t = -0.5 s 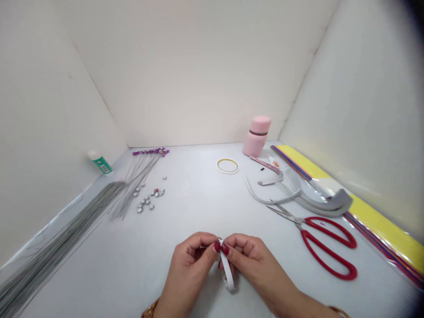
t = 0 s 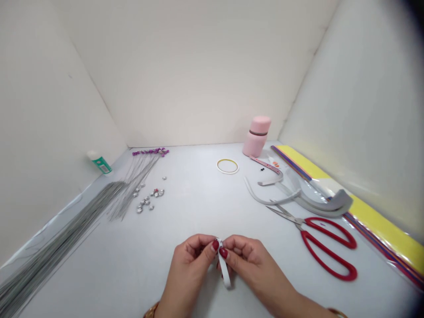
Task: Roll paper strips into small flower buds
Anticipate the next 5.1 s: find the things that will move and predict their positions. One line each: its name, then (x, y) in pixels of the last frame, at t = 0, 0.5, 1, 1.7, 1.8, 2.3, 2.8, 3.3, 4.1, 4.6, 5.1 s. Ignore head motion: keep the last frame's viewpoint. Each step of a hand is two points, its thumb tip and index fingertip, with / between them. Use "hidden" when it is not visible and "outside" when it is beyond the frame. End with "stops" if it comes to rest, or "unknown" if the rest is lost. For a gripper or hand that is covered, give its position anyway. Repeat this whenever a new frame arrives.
white paper strip: (224, 267) (222, 265) (223, 269) (222, 262) (223, 263) (225, 257) (227, 257) (220, 247) (230, 259) (228, 257) (228, 262)
left hand: (219, 241)/(223, 244) (221, 244)/(223, 251) (216, 245)/(221, 250) (219, 243)/(224, 248) (219, 244)/(222, 249) (219, 237)/(222, 241) (220, 239)/(225, 241) (217, 239)/(218, 243) (212, 245)/(222, 245) (222, 241)/(232, 246) (221, 239)/(226, 247)
right hand: (221, 247)/(222, 262) (221, 246)/(223, 262) (220, 248)/(220, 262) (224, 240)/(220, 258) (224, 241)/(222, 259) (222, 241)/(221, 255) (223, 239)/(223, 254) (219, 246)/(220, 252) (223, 242)/(221, 254) (225, 240)/(222, 256) (220, 244)/(221, 257)

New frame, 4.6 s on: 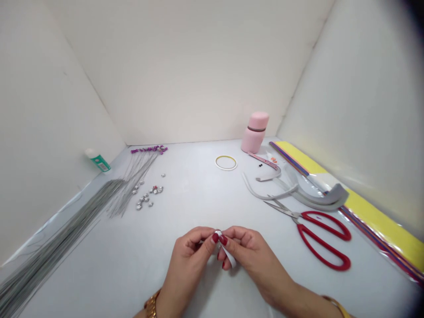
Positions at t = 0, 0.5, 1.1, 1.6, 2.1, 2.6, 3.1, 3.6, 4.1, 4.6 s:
white paper strip: (225, 250) (225, 254) (222, 256) (220, 252) (221, 252) (223, 256) (227, 257) (226, 262) (222, 264) (221, 258)
left hand: (220, 234)/(229, 239) (218, 233)/(223, 241) (214, 236)/(217, 241) (214, 241)/(225, 238) (216, 237)/(220, 241) (211, 238)/(218, 240) (215, 238)/(221, 233) (218, 235)/(222, 241) (213, 238)/(220, 239) (215, 236)/(223, 235)

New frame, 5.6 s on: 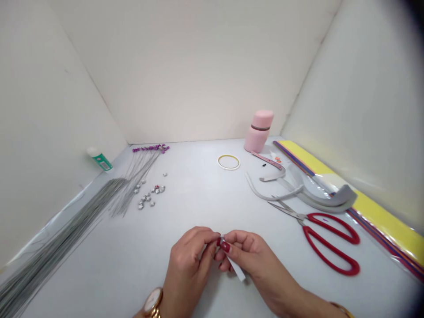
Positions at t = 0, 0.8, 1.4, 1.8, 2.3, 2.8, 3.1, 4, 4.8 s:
white paper strip: (233, 262) (231, 254) (225, 255) (226, 252) (229, 253) (223, 245) (224, 244) (224, 239) (221, 241)
left hand: (213, 242)/(222, 243) (219, 238)/(223, 238) (215, 238)/(221, 242) (218, 244)/(230, 239) (221, 241)/(224, 245) (216, 236)/(218, 238) (215, 240)/(219, 241) (218, 239)/(225, 235) (219, 236)/(223, 236)

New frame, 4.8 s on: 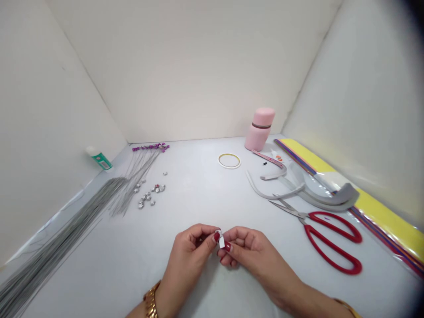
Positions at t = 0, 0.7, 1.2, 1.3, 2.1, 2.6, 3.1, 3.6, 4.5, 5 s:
left hand: (220, 235)/(223, 235) (220, 235)/(224, 248) (223, 236)/(231, 240) (225, 238)/(232, 247) (224, 239)/(234, 241) (226, 238)/(230, 248) (225, 240)/(231, 242) (222, 234)/(227, 237) (222, 236)/(227, 237) (224, 238)/(230, 245)
right hand: (222, 244)/(220, 246) (223, 242)/(223, 250) (226, 242)/(228, 254) (225, 242)/(227, 256) (225, 240)/(228, 254) (224, 237)/(229, 254) (224, 234)/(230, 254) (226, 237)/(228, 239) (225, 237)/(231, 246) (224, 240)/(229, 248)

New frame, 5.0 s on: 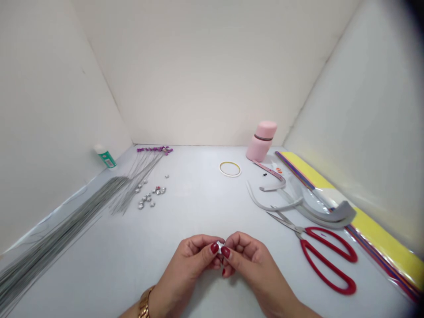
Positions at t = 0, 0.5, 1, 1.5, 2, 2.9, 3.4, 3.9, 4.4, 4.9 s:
left hand: (221, 245)/(226, 253) (224, 245)/(230, 258) (217, 242)/(221, 239) (220, 251)/(224, 245) (222, 247)/(231, 250) (221, 247)/(230, 260) (221, 246)/(225, 252) (223, 255)/(226, 252) (221, 249)/(223, 250) (220, 249)/(222, 254)
right hand: (221, 247)/(225, 255) (221, 244)/(230, 252) (218, 250)/(222, 250) (223, 244)/(224, 258) (222, 246)/(224, 263) (223, 247)/(224, 267) (225, 248)/(224, 264) (229, 252)/(223, 262) (227, 252)/(221, 259) (224, 258)/(219, 262)

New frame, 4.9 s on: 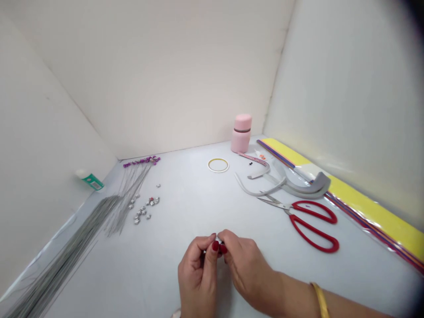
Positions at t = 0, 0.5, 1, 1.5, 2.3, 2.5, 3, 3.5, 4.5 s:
left hand: (216, 243)/(219, 247) (216, 241)/(220, 244) (215, 235)/(221, 237) (214, 238)/(221, 248) (217, 247)/(224, 236) (217, 245)/(223, 237) (217, 247)/(225, 243) stops
right hand: (223, 250)/(218, 254) (220, 245)/(218, 252) (222, 239)/(221, 253) (220, 243)/(220, 257) (225, 244)/(221, 254) (225, 244)/(222, 253) (224, 243)/(224, 258) (223, 238)/(221, 251) (224, 242)/(222, 256)

